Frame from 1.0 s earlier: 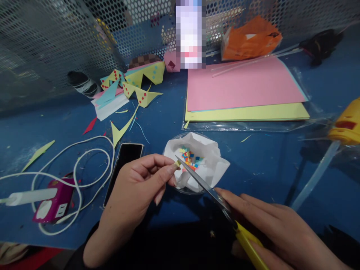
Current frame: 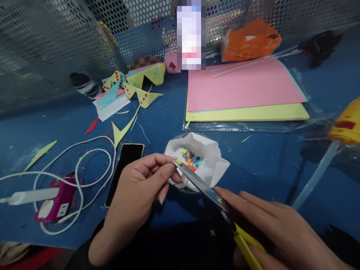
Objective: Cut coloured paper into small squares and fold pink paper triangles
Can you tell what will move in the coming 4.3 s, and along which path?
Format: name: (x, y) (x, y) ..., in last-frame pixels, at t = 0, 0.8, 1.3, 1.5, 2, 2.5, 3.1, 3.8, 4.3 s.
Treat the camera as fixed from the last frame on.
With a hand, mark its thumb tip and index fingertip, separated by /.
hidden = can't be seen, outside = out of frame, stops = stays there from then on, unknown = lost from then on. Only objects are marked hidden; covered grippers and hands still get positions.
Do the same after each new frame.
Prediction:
right hand: (243, 228)/(215, 195) (243, 229)/(213, 192) (244, 229)/(214, 193) (241, 241)/(222, 191) (243, 230)/(220, 195) (249, 233)/(219, 194) (245, 227)/(216, 193) (244, 227)/(217, 194) (242, 240)/(227, 192)

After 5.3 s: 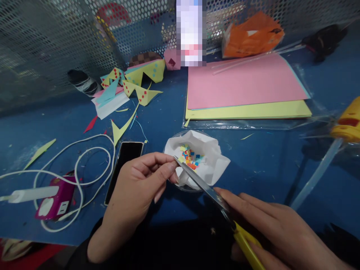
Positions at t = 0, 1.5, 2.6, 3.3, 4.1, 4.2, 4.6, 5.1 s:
left hand: (179, 163)/(177, 165) (177, 158)/(175, 160) (179, 162)/(175, 162) (179, 161)/(178, 166) (175, 157)/(175, 162) (174, 156)/(175, 161) (177, 160)/(177, 164) (178, 162)/(176, 165)
right hand: (246, 228)/(213, 191) (234, 238)/(219, 192) (243, 228)/(215, 192) (243, 228)/(211, 194) (235, 239)/(222, 188) (238, 240)/(224, 190) (241, 233)/(218, 193) (246, 227)/(216, 194)

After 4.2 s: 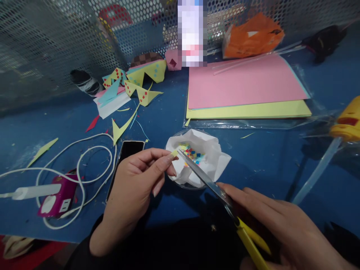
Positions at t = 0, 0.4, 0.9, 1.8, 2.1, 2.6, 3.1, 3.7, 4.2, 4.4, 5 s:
left hand: (175, 154)/(176, 159) (178, 158)/(178, 162) (179, 160)/(177, 163) (179, 160)/(180, 165) (179, 158)/(178, 164) (177, 155)/(176, 164) (179, 159)/(178, 164) stops
right hand: (238, 237)/(224, 187) (240, 230)/(218, 191) (245, 225)/(216, 192) (244, 222)/(219, 192) (241, 227)/(217, 194) (239, 235)/(220, 188) (241, 227)/(215, 191) (245, 225)/(217, 194) (239, 221)/(215, 193) (241, 225)/(216, 194) (235, 233)/(215, 190)

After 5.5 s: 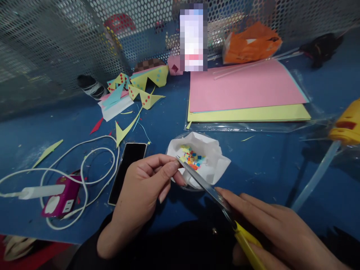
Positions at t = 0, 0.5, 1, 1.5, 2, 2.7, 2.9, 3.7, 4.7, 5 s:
yellow-handled scissors: (227, 214) (230, 215) (232, 214) (235, 213) (230, 214) (229, 215) (229, 215) (231, 214) (231, 218) (230, 217)
right hand: (242, 227)/(217, 194) (239, 227)/(218, 195) (241, 227)/(220, 188) (237, 238)/(218, 190) (237, 240)/(218, 195) (239, 229)/(215, 190) (240, 234)/(215, 191) (238, 229)/(216, 191) (237, 237)/(216, 195) (237, 234)/(215, 192)

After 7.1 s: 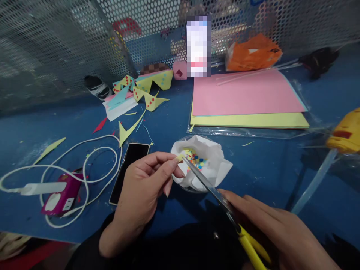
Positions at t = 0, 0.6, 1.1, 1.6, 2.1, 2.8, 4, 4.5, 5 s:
yellow-handled scissors: (232, 218) (231, 219) (231, 219) (232, 219) (232, 220) (253, 217) (252, 223) (250, 224) (246, 224)
small yellow paper strip: (180, 157) (184, 163) (185, 164) (184, 163) (185, 164) (187, 158) hidden hidden hidden
left hand: (180, 158)/(181, 163) (182, 162)/(185, 169) (184, 162)/(186, 170) (185, 163)/(186, 170) (184, 163)/(186, 169) (185, 164)/(188, 162) (151, 144)/(157, 153) (146, 141)/(149, 143) (153, 142)/(158, 155)
right hand: (236, 243)/(223, 195) (235, 235)/(216, 192) (237, 237)/(219, 194) (238, 236)/(220, 198) (237, 235)/(217, 198) (244, 232)/(228, 189) (249, 246)/(232, 207) (249, 247)/(231, 204) (248, 244)/(231, 206)

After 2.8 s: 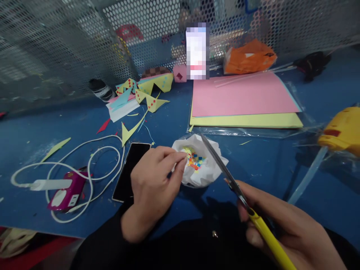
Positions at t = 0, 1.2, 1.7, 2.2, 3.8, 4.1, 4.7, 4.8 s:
yellow-handled scissors: (246, 207) (246, 213) (244, 214) (240, 215) hidden (275, 202) (270, 185) (275, 180)
tiny yellow paper square: (153, 144) (153, 144) (153, 144) hidden (192, 154) (190, 154) hidden hidden
left hand: (185, 160)/(187, 159) (153, 143)/(158, 152) (148, 140)/(150, 142) (155, 141)/(159, 154) (191, 155)/(193, 158) (186, 152)/(186, 156) (192, 181)/(198, 162) (189, 174)/(198, 157)
right hand: (238, 221)/(225, 183) (243, 234)/(228, 199) stops

